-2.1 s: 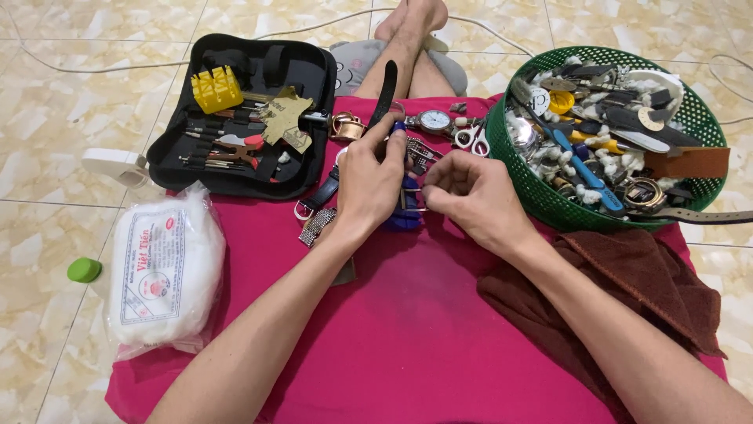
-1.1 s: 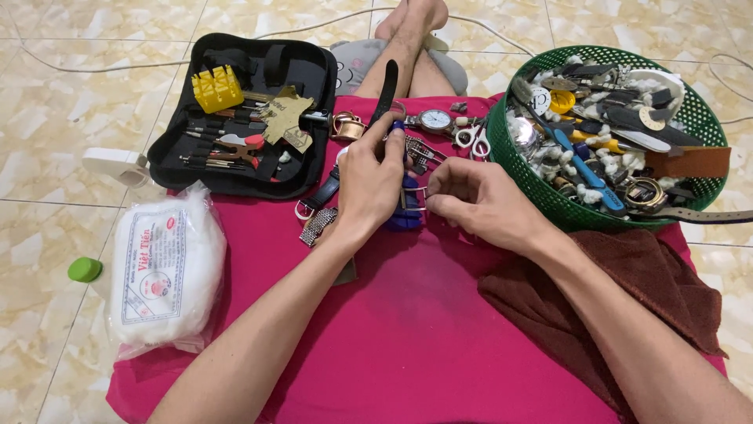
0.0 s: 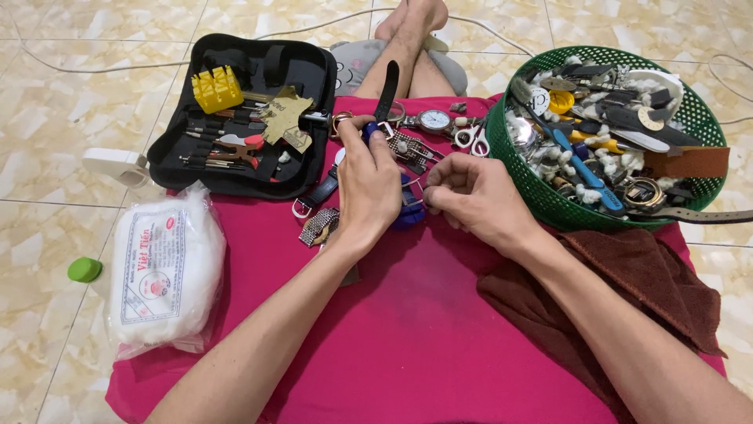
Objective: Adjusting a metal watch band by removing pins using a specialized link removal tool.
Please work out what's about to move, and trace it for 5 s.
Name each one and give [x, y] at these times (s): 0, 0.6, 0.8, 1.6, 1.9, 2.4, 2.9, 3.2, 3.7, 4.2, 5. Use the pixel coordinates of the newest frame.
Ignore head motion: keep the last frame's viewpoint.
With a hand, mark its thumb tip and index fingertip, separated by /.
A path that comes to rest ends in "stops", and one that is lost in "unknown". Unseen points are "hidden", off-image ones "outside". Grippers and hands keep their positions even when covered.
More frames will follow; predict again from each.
metal tweezers with cotton tip: [428, 154] [428, 154] [428, 154] [428, 154] [428, 154] [428, 154] [428, 154] [431, 155] [432, 156] [434, 189] [447, 187]
right hand: [434, 198]/[429, 188] [430, 200]/[429, 191] [432, 198]/[429, 188] [432, 193]/[430, 185] [442, 189]/[438, 181] [444, 160]/[449, 145] [446, 166]/[451, 158] [444, 169]/[446, 158] [445, 165]/[442, 159] [439, 194]/[452, 195] [460, 194]/[470, 195]

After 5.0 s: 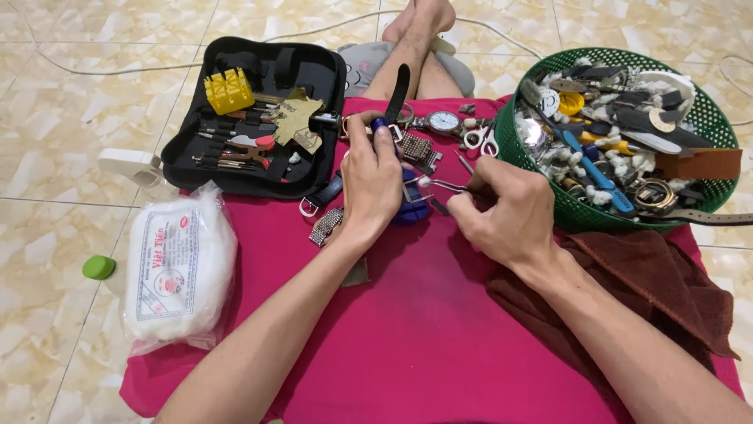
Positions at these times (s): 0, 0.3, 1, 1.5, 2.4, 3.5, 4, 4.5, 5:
metal tweezers with cotton tip: [453, 187] [456, 181] [455, 157] [440, 155] stops
small dark sandpaper strip: [439, 206] [439, 206] [439, 206] [439, 206] [432, 208] [415, 200] [410, 193] stops
left hand: [378, 133]/[380, 117] [378, 132]/[381, 115] [371, 130]/[374, 112] [369, 128]/[372, 112] [379, 123]/[383, 115] [409, 133]/[408, 118] stops
right hand: [466, 195]/[476, 196] [467, 189]/[479, 191] [463, 172]/[466, 168] [450, 164]/[456, 158] [434, 210]/[440, 202] [428, 205]/[412, 195] stops

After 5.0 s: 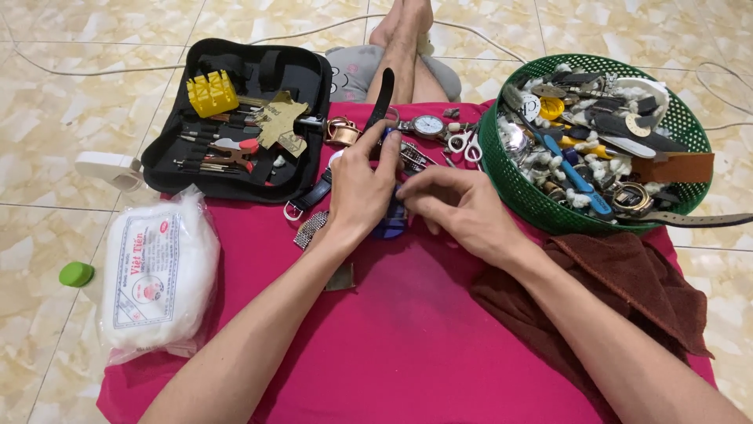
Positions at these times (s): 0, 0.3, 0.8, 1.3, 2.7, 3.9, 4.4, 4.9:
blue watch holder tool with clamped metal case: [393, 208] [395, 204] [395, 199] [401, 203] [400, 205] [400, 207] [402, 195] [400, 189]
small dark sandpaper strip: [400, 198] [407, 187] [410, 179] [412, 183] [418, 174] [411, 181] [420, 171] [409, 178]
left hand: [395, 137]/[400, 125] [394, 135]/[400, 124] [389, 126]/[399, 118] [405, 134]/[405, 121] [402, 135]/[397, 119] [407, 138]/[405, 123] [378, 126]/[368, 113] [375, 131]/[361, 116]
right hand: [414, 207]/[401, 193] [421, 197]/[411, 182] [423, 189]/[418, 178] [422, 190]/[421, 180] [432, 179]/[426, 170] [424, 188]/[420, 176] [434, 174]/[430, 166] [421, 186]/[417, 177]

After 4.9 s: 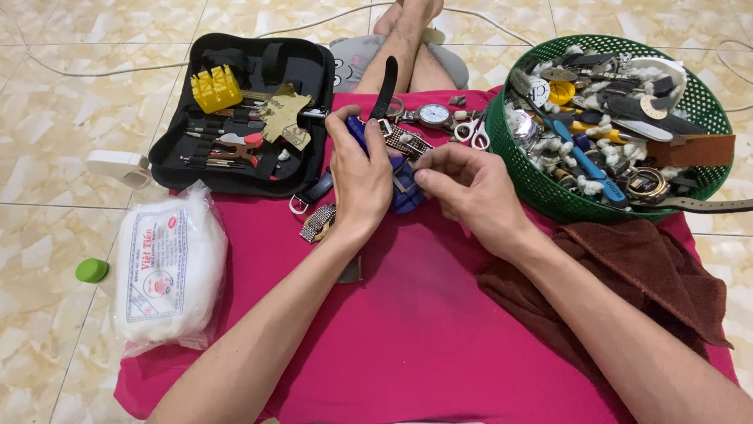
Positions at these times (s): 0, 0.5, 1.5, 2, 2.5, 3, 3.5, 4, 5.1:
blue watch holder tool with clamped metal case: [401, 183] [403, 187] [403, 191] [401, 192] [388, 202] [388, 207] [379, 200] [409, 154] [394, 168]
small dark sandpaper strip: [411, 171] [416, 165] [418, 164] [416, 179] [403, 180] [399, 206] [393, 200] [422, 140] [420, 164]
left hand: [374, 124]/[360, 109] [372, 128]/[362, 113] [379, 128]/[374, 113] [377, 143]/[383, 105] [386, 150]/[406, 119] [415, 157]/[433, 135] [376, 120]/[423, 139] [376, 106]/[416, 132] [394, 123]/[410, 126]
right hand: [422, 178]/[418, 170] [431, 168]/[426, 158] [432, 165]/[428, 157] [423, 180]/[420, 170] [417, 186]/[402, 169] [413, 214]/[399, 206] [405, 206]/[394, 198] [433, 147]/[426, 137] [426, 168]/[423, 166]

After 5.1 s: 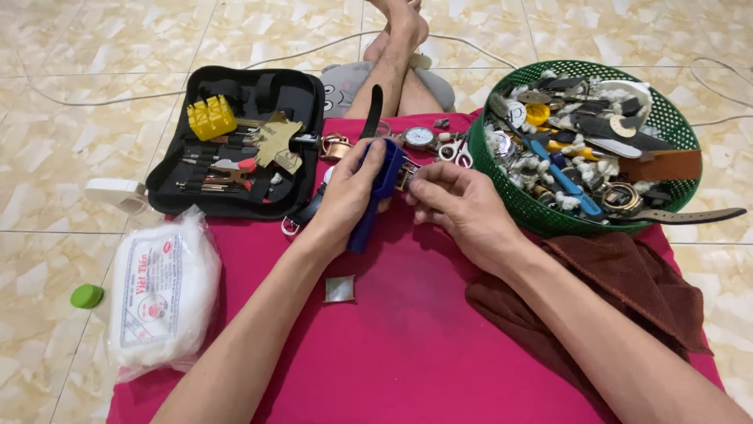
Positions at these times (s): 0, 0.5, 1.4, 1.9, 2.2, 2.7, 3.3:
small dark sandpaper strip: [408, 179] [406, 179] [397, 195] [400, 187] [409, 178] [408, 187] [409, 185]
left hand: [382, 140]/[398, 143] [387, 144]/[401, 150] [385, 148]/[399, 151] [382, 150]/[400, 152] [378, 148]/[397, 152] [394, 148]/[391, 152] [392, 139]/[379, 147]
right hand: [414, 183]/[412, 180] [408, 180]/[411, 176] [401, 201]/[414, 213] [404, 191]/[411, 204] [411, 184]/[412, 195] [412, 189]/[408, 181] [412, 182]/[413, 175]

